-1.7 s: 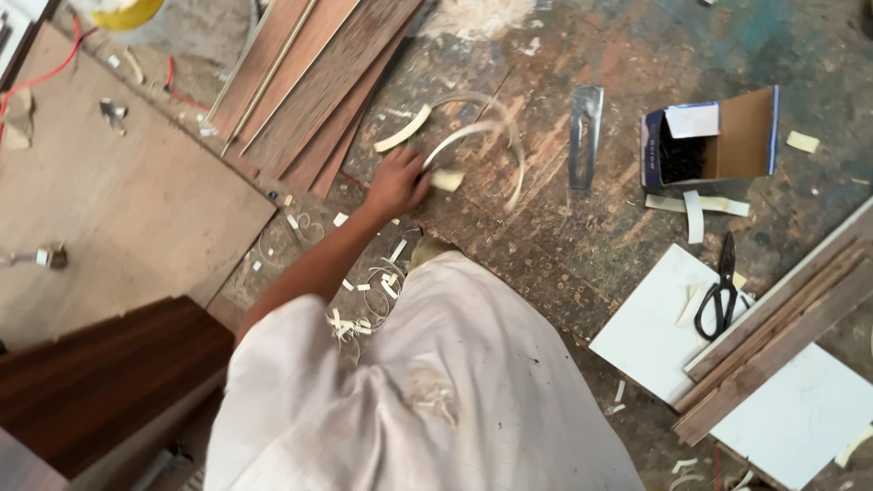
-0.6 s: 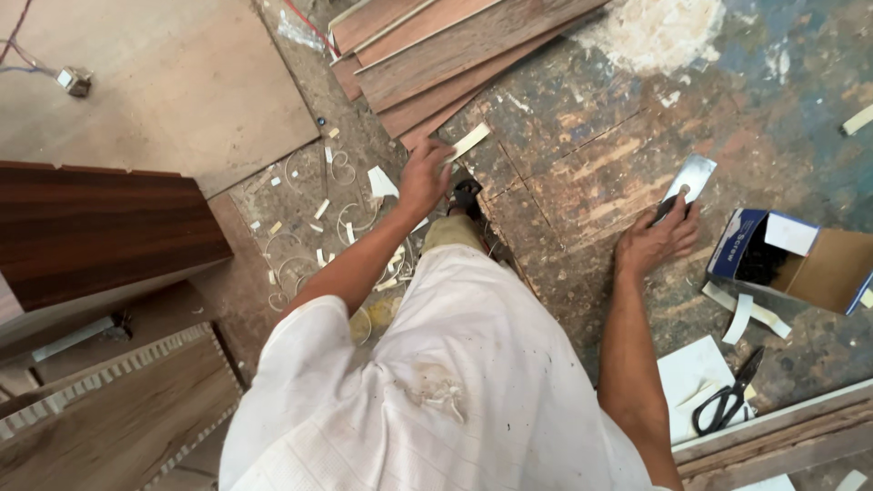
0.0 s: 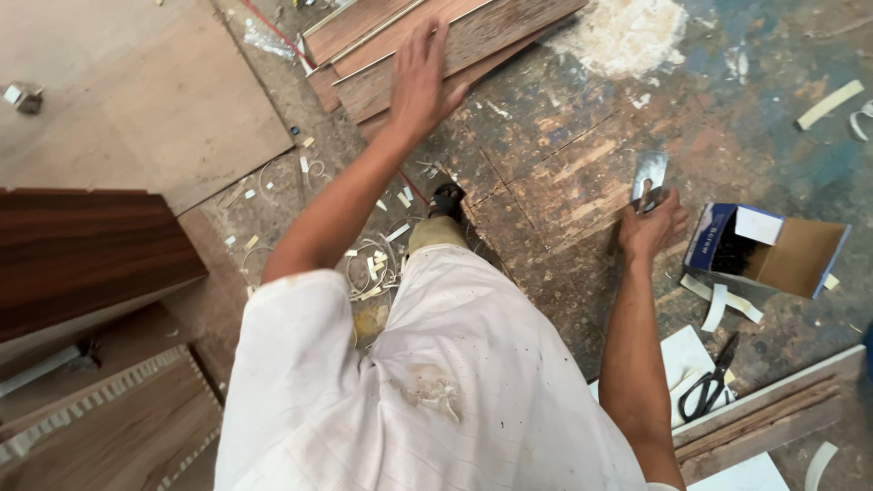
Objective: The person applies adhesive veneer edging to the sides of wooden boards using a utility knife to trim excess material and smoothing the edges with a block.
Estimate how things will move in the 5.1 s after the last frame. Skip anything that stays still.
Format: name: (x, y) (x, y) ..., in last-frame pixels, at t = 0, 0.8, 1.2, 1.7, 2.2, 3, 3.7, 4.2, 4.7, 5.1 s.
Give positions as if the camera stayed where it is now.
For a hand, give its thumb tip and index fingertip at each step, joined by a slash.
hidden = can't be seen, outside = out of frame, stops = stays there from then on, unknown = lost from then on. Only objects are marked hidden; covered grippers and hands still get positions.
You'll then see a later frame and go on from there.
flat metal plane blade: (648, 185) (639, 324) (597, 356) (606, 337) (601, 331) (610, 337) (608, 327) (604, 322) (602, 320) (610, 315)
wooden board with white edging: (457, 49) (578, 171) (604, 193) (613, 219) stops
left hand: (463, 83)/(444, 22) (551, 191)/(605, 179) (562, 265)/(628, 245) (609, 324)/(648, 288) (604, 325)/(644, 288) (603, 321)/(645, 284) (605, 318)/(645, 285) (598, 318)/(641, 290) stops
right hand: (631, 211)/(677, 189) (630, 325)/(632, 319) (586, 354)/(594, 351) (577, 337)/(622, 329) (573, 329)/(620, 321) (591, 336)/(627, 325) (581, 328)/(624, 318) (580, 326)/(616, 311) (581, 329)/(612, 304) (590, 330)/(603, 298)

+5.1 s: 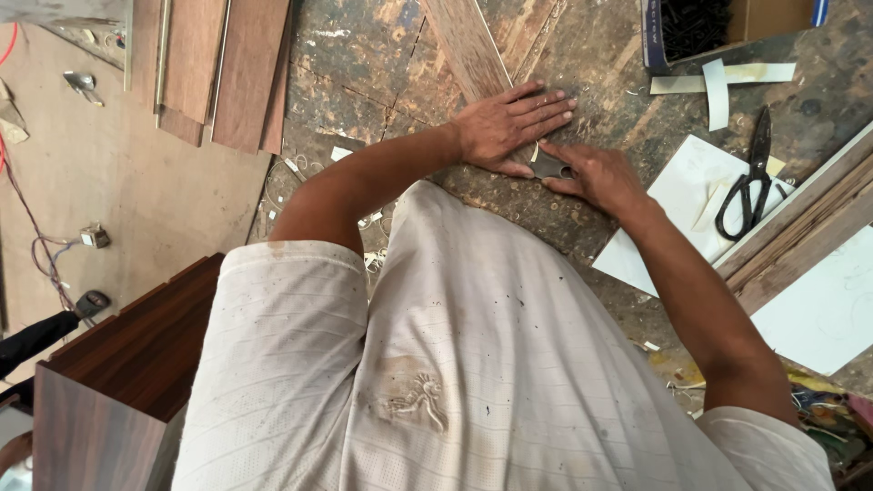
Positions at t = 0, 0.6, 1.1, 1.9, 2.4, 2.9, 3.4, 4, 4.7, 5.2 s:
flat metal plane blade: (551, 165) (554, 162) (538, 130) (510, 59) (512, 65) (511, 74) (511, 36) outside outside outside
wooden board with white edging: (476, 61) (479, 63) (481, 70) (474, 48) (482, 14) (482, 6) outside outside outside outside
long thin white edging trimming: hidden hidden (515, 133) (471, 88) (459, 73) (459, 73) (454, 25) outside outside outside
left hand: (533, 182)/(567, 115) outside (484, 14)/outside (494, 6)/outside (445, 83)/(413, 33) (508, 101)/(445, 46) stops
right hand: (547, 189)/(543, 148) (546, 180)/(551, 134) (527, 147)/(527, 105) (498, 77)/(499, 28) (500, 82)/(513, 30) (501, 89)/(513, 37) (499, 54)/outside outside outside outside

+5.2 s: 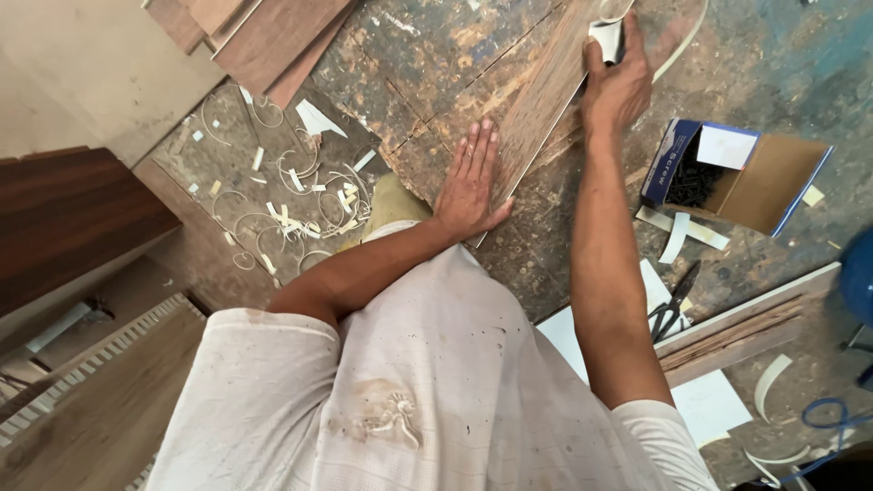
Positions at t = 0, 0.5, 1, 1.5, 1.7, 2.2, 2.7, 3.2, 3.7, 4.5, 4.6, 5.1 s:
flat metal plane blade: (608, 41) outside (553, 129) (606, 35) outside (607, 160) (555, 263) (539, 268) (541, 268) (524, 248) (522, 248) (516, 246)
wooden board with white edging: (543, 102) (555, 80) (547, 92) (542, 99) (545, 90) (544, 95) (526, 47) outside (521, 84) (533, 115) (533, 116) (526, 129)
long thin white edging trimming: (682, 44) (600, 89) (526, 129) (577, 66) outside (680, 51) (680, 51) (680, 51) (680, 51) hidden hidden hidden
left hand: (513, 200)/(491, 131) (511, 196)/(489, 127) (511, 197)/(488, 133) (515, 196)/(489, 129) (515, 193)/(490, 125) (513, 190)/(488, 121) (494, 77)/(531, 66) outside outside (520, 241)/(571, 171) (521, 242)/(570, 172) (516, 246)/(567, 180)
right hand: (591, 45)/(634, 13) outside (542, 133)/(578, 107) (593, 44)/(632, 17) outside (617, 146)/(616, 133) (571, 234)/(572, 219) (559, 240)/(551, 228) (558, 243)/(559, 231) (509, 247)/(551, 234) (509, 247)/(549, 235) (501, 248)/(540, 236)

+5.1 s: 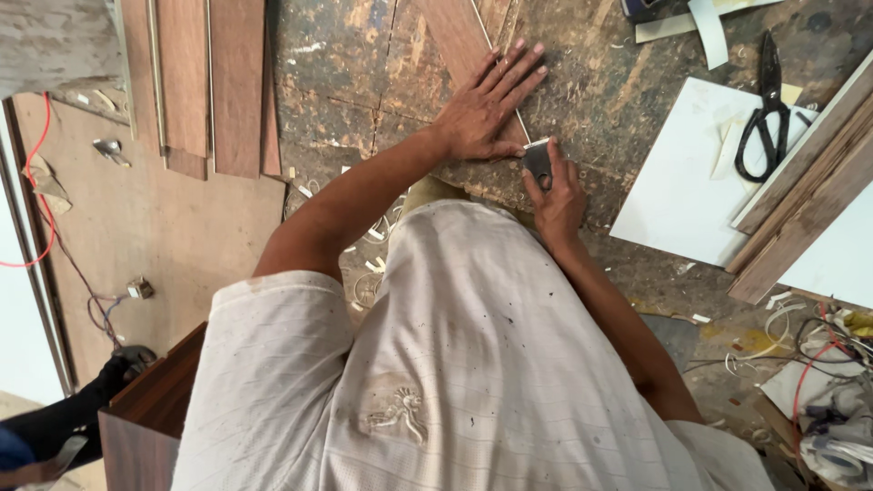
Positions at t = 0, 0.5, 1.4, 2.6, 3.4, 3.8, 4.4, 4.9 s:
flat metal plane blade: (539, 162) (534, 164) (545, 143) (537, 102) (522, 52) (517, 37) (507, 25) outside
wooden board with white edging: (467, 48) (467, 57) (471, 45) (484, 51) (489, 41) (475, 13) (464, 7) outside
long thin white edging trimming: hidden hidden hidden (510, 111) (490, 87) (482, 62) (467, 49) (447, 27)
left hand: (529, 161)/(542, 66) (522, 165)/(545, 69) (520, 149)/(544, 56) (504, 18)/outside (502, 0)/outside (476, 77)/(426, 32) (530, 77)/(462, 38) (531, 70)/(461, 30)
right hand: (526, 173)/(556, 137) (522, 175)/(550, 137) (540, 167)/(538, 123) (525, 124)/(523, 81) (512, 75)/(517, 26) (511, 62)/(514, 7) (504, 46)/outside (489, 15)/outside

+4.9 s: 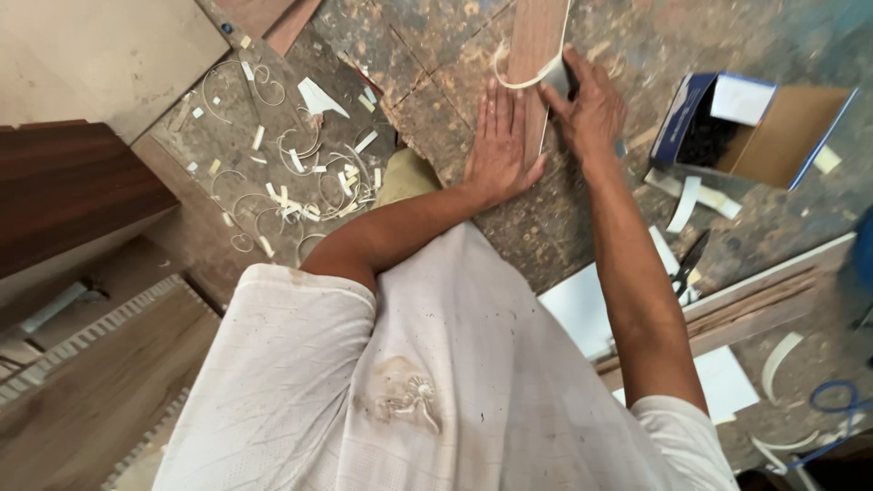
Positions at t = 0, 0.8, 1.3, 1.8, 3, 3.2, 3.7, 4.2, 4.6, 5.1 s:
flat metal plane blade: (559, 79) (553, 122) (553, 110) (576, 66) outside (594, 85) (542, 134) (548, 105) outside (549, 150)
wooden board with white edging: (535, 61) (556, 60) (545, 67) (547, 63) (579, 32) (571, 31) (548, 55) (551, 50) (563, 19) (544, 19)
long thin white edging trimming: (510, 82) (517, 109) (514, 102) (537, 47) outside stops
left hand: (545, 158)/(515, 88) (543, 138)/(512, 75) (534, 135)/(518, 78) (537, 139)/(517, 84) (540, 143)/(522, 87) (527, 125)/(519, 71) (518, 125)/(514, 78) (516, 127)/(514, 78) (535, 132)/(520, 68) (523, 143)/(511, 74)
right hand: (541, 92)/(569, 54) (538, 131)/(574, 96) (540, 118)/(573, 91) (561, 69)/(598, 42) outside (576, 97)/(614, 61) (529, 139)/(563, 110) (537, 111)/(573, 88) outside (530, 156)/(545, 150)

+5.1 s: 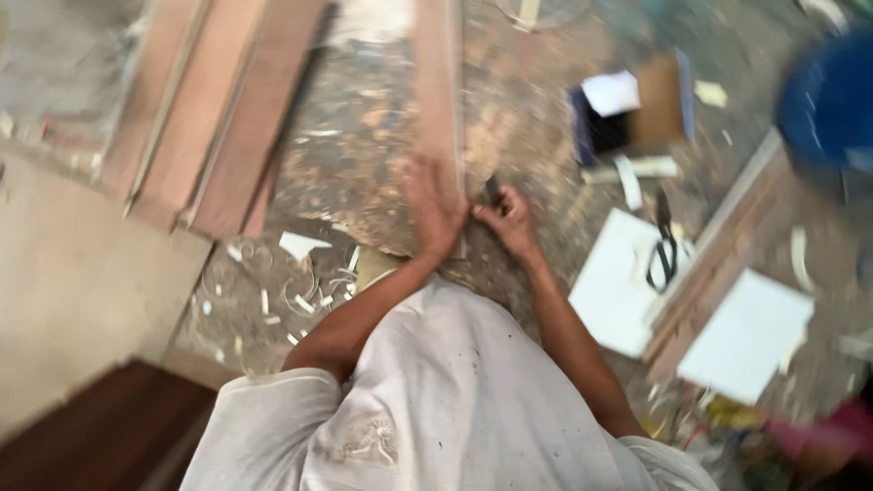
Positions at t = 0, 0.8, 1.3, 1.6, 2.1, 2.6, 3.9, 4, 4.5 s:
flat metal plane blade: (491, 195) (589, 318) (694, 383) (650, 369) (520, 275) (482, 251) (494, 276) (490, 278) (470, 269)
wooden board with white edging: (438, 109) (626, 196) (710, 281) stops
wooden board with white edging: (262, 112) (262, 112) (262, 112) (262, 112) (262, 112) (262, 112) (437, 150) (437, 154) (448, 156)
long thin white edging trimming: (530, 15) (530, 15) (530, 15) (500, 11) (318, 188) hidden hidden hidden hidden
long thin white edging trimming: (528, 14) (528, 14) (528, 14) outside (212, 261) hidden hidden hidden hidden
left hand: (464, 199)/(428, 157) (606, 293)/(641, 251) (491, 39)/outside (465, 24)/outside (352, 202)/(344, 194) (239, 288)/(192, 273) (446, 141)/(427, 124) (445, 146)/(406, 113) (468, 235)/(476, 168)
right hand: (478, 206)/(489, 196) (569, 313)/(591, 301) (679, 371)/(701, 383) (642, 352)/(643, 358) (502, 276)/(515, 269) (468, 260)/(478, 243) (492, 259)/(496, 250) (492, 261)/(495, 253) (470, 258)/(475, 249)

